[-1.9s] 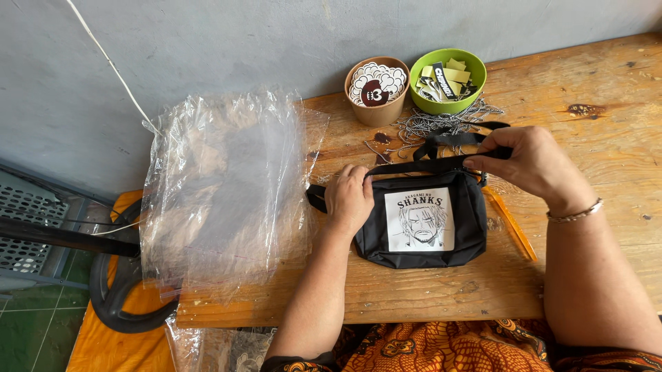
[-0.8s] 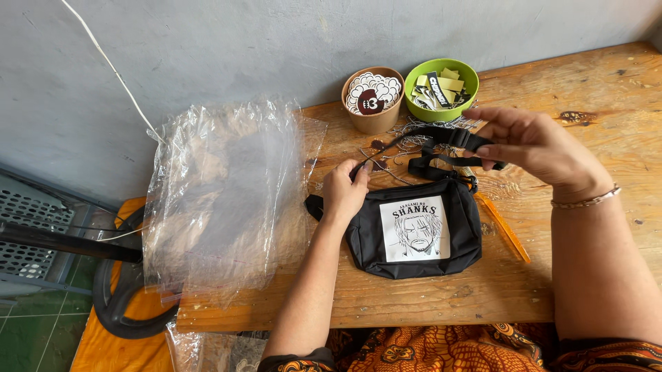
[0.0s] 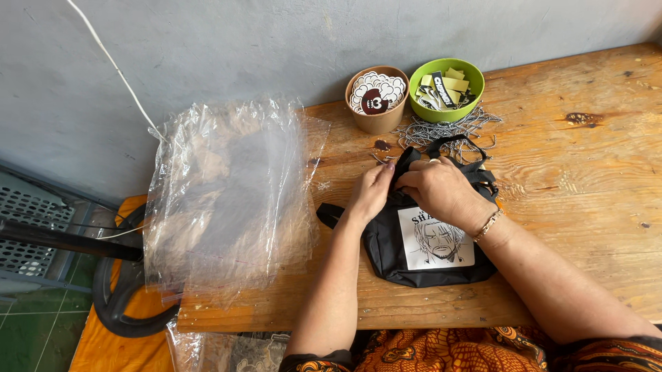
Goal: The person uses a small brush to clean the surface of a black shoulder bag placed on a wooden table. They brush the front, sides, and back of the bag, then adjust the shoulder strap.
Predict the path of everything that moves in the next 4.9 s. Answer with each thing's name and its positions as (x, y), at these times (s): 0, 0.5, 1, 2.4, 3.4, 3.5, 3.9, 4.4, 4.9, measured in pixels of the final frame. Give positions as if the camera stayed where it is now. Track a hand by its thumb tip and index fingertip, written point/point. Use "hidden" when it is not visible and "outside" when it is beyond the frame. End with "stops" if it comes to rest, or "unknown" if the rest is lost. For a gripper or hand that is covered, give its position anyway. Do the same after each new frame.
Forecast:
left hand: (390, 168)/(400, 178) (405, 190)/(413, 170) (406, 190)/(407, 166) (392, 174)/(390, 175) (398, 176)/(401, 176) (395, 173)/(395, 176) (386, 167)/(373, 153) (393, 168)/(382, 155) (396, 168)/(382, 147)
right hand: (404, 190)/(403, 189) (401, 186)/(416, 179) (457, 179)/(453, 174) (468, 202)/(480, 196) (494, 191)/(482, 180) (494, 189)/(495, 186) (492, 174)/(484, 170) (457, 208)/(454, 172) (440, 198)/(442, 193)

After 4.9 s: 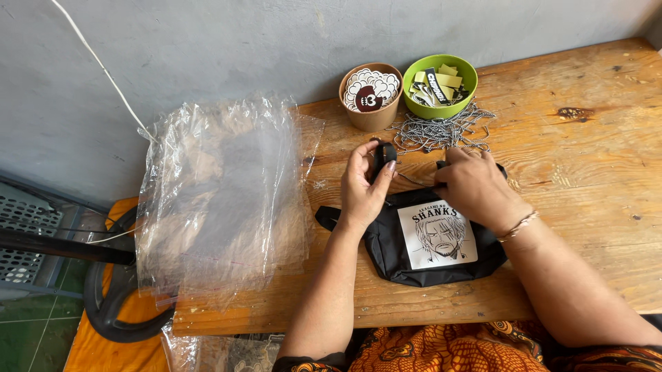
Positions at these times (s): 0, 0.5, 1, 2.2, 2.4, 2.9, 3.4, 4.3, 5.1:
left hand: (394, 165)/(378, 143) (403, 174)/(397, 177) (405, 177)/(398, 178) (399, 176)/(398, 173) (401, 179)/(406, 176) (403, 175)/(392, 185) (398, 188)/(396, 194) (414, 179)/(416, 184) (401, 179)/(405, 168)
right hand: (437, 194)/(439, 188) (502, 150)/(498, 154) (519, 132)/(519, 128) (451, 202)/(448, 169) (421, 177)/(430, 160) (490, 149)/(472, 148) (527, 130)/(513, 115) (396, 198)/(397, 198) (445, 202)/(449, 202)

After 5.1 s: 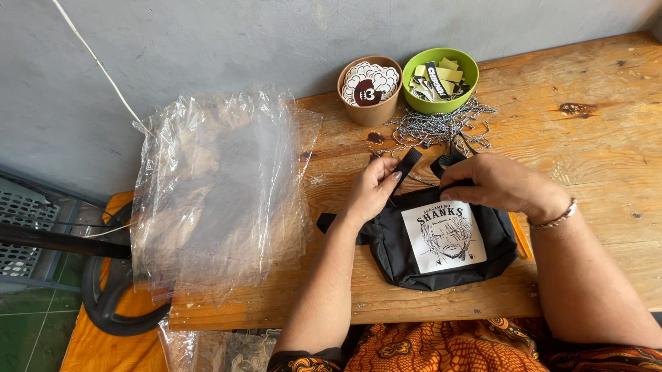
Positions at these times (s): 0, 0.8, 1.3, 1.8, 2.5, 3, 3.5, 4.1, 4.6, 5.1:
left hand: (400, 175)/(403, 164) (403, 191)/(420, 166) (390, 182)/(402, 172) (404, 182)/(410, 163) (403, 179)/(410, 170) (429, 201)/(427, 175) (423, 190)/(419, 168) (418, 182)/(414, 181) (406, 201)/(402, 188) (403, 189)/(405, 176)
right hand: (443, 199)/(447, 199) (476, 187)/(470, 175) (535, 156)/(523, 116) (422, 212)/(407, 197) (428, 207)/(425, 165) (435, 190)/(429, 185) (430, 194)/(422, 148) (435, 188)/(433, 162) (443, 196)/(448, 176) (433, 196)/(432, 175)

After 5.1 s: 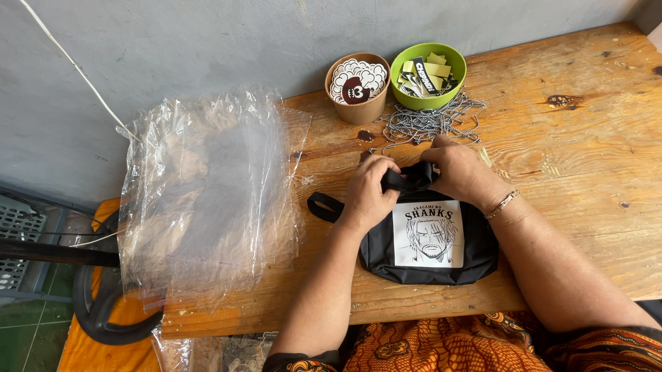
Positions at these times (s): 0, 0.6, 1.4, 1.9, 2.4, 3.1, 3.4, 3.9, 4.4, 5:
left hand: (395, 186)/(397, 173) (414, 180)/(396, 183) (413, 178)/(397, 159) (412, 181)/(397, 170) (414, 184)/(393, 162) (447, 215)/(417, 200) (454, 226)/(418, 201) (434, 203)/(422, 197) (435, 201)/(419, 206) (439, 204)/(423, 210)
right hand: (425, 192)/(424, 172) (433, 193)/(429, 173) (420, 191)/(421, 173) (417, 193)/(415, 173) (421, 188)/(423, 181) (423, 169)/(429, 167) (422, 167)/(425, 165) (421, 171)/(425, 170) (418, 170)/(421, 170) (424, 182)/(428, 183)

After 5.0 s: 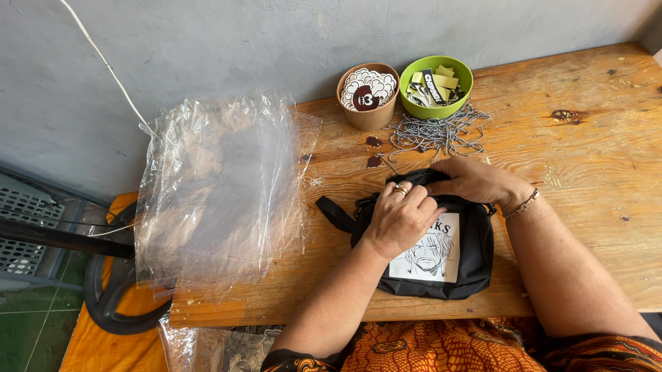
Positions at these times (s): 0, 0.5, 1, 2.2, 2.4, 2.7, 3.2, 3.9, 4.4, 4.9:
black shoulder bag with white printed patch: (425, 241) (432, 249) (432, 248) (412, 230) (415, 235) (416, 238) (422, 227) (421, 208) (407, 216) (405, 213)
left hand: (440, 208)/(425, 212) (450, 212)/(436, 209) (437, 213)/(418, 206) (394, 175)/(392, 180) (401, 177)/(390, 192) (405, 211)/(397, 198) (407, 199)/(398, 188) (405, 180)/(396, 164) (407, 175)/(390, 176) (403, 168)/(384, 175)
right hand: (428, 187)/(431, 189) (436, 203)/(435, 197) (424, 202)/(419, 198) (410, 181)/(414, 187) (403, 169)/(417, 187) (403, 184)/(416, 196) (431, 185)/(424, 184) (427, 171)/(427, 165) (427, 188)/(429, 169) (422, 178)/(433, 160)

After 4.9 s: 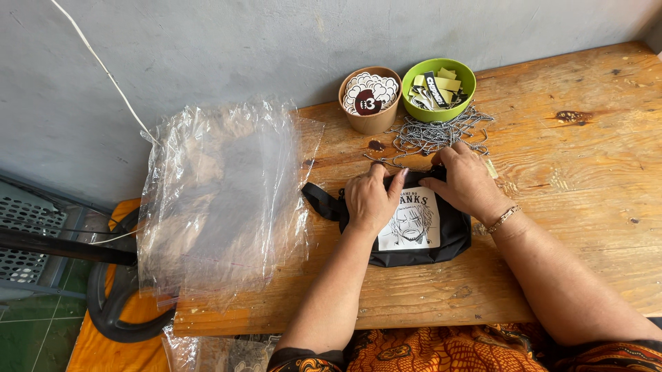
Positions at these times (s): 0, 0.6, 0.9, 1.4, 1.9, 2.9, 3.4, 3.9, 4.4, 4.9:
black shoulder bag with white printed patch: (409, 218) (408, 219) (406, 224) (408, 225) (415, 227) (425, 234) (419, 231) (411, 222) stops
left hand: (406, 173)/(387, 180) (414, 183)/(393, 178) (411, 182)/(389, 185) (400, 180)/(384, 186) (414, 191)/(391, 185) (423, 194)/(403, 185) (410, 186)/(395, 184) (389, 177)/(385, 175) (432, 198)/(407, 177) (422, 214)/(410, 174)
right hand: (426, 182)/(436, 163) (421, 181)/(420, 175) (415, 185)/(429, 190) (414, 184)/(431, 189) (414, 194)/(412, 181) (415, 212)/(419, 202) (404, 203)/(408, 190) (407, 174)/(420, 178) (415, 179)/(423, 177) (389, 219)/(410, 179)

